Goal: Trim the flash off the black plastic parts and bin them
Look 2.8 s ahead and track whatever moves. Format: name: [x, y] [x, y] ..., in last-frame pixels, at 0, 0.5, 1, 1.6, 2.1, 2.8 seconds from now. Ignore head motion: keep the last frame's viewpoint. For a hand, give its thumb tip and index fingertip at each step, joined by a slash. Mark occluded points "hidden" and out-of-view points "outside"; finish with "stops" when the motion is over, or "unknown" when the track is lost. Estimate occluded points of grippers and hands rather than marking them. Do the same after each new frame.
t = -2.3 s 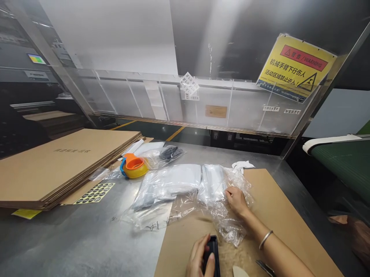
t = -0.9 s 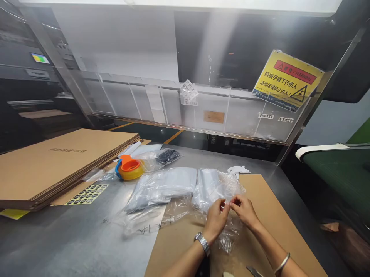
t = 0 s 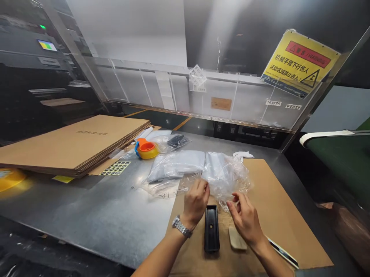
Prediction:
black plastic housing: [212, 229] [218, 249] [220, 266] [215, 265] [214, 266] [205, 244]
small clear plastic bag: [215, 189] [201, 210] [210, 220] [199, 218] [199, 220] [199, 230]
left hand: [207, 186]/[209, 188] [190, 224]/[195, 219] [201, 238]/[206, 237] [201, 240]/[206, 234] [202, 243]/[209, 234] [202, 263]/[211, 246]
right hand: [227, 204]/[227, 201] [228, 255]/[228, 262] [231, 271]/outside [231, 266]/[222, 269] outside/[220, 265] [218, 244]/[214, 247]

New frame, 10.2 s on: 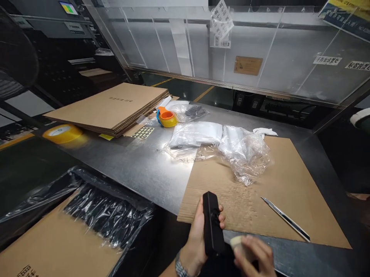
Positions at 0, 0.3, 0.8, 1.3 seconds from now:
black plastic housing: [213, 225] [226, 235] [230, 245] [230, 245]
left hand: [209, 199]/[220, 204] [235, 225]/[231, 213] [243, 249]/[239, 237] [245, 250]/[234, 240]

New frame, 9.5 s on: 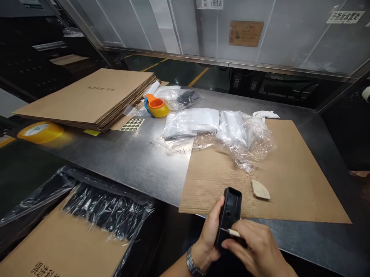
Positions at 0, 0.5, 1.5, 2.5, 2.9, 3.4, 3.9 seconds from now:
black plastic housing: [228, 219] [229, 226] [231, 240] [224, 226] [228, 234] [229, 239] [235, 236]
metal utility knife: [236, 234] [247, 216] [250, 211] [242, 227] [251, 201] [252, 207] [253, 209]
right hand: [229, 238]/[235, 244] [234, 220]/[237, 215] [240, 215]/[238, 212] [227, 240]/[229, 227] [237, 200]/[237, 202] [243, 213]/[237, 209] [248, 226]/[241, 217]

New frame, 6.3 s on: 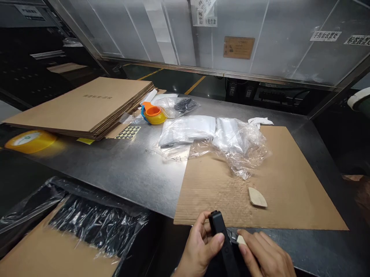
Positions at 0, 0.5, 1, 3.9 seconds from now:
black plastic housing: [222, 242] [223, 242] [224, 244] [231, 192]
left hand: [222, 236]/[217, 218] [225, 233]/[218, 218] [225, 237]/[220, 220] [242, 160]/[239, 161]

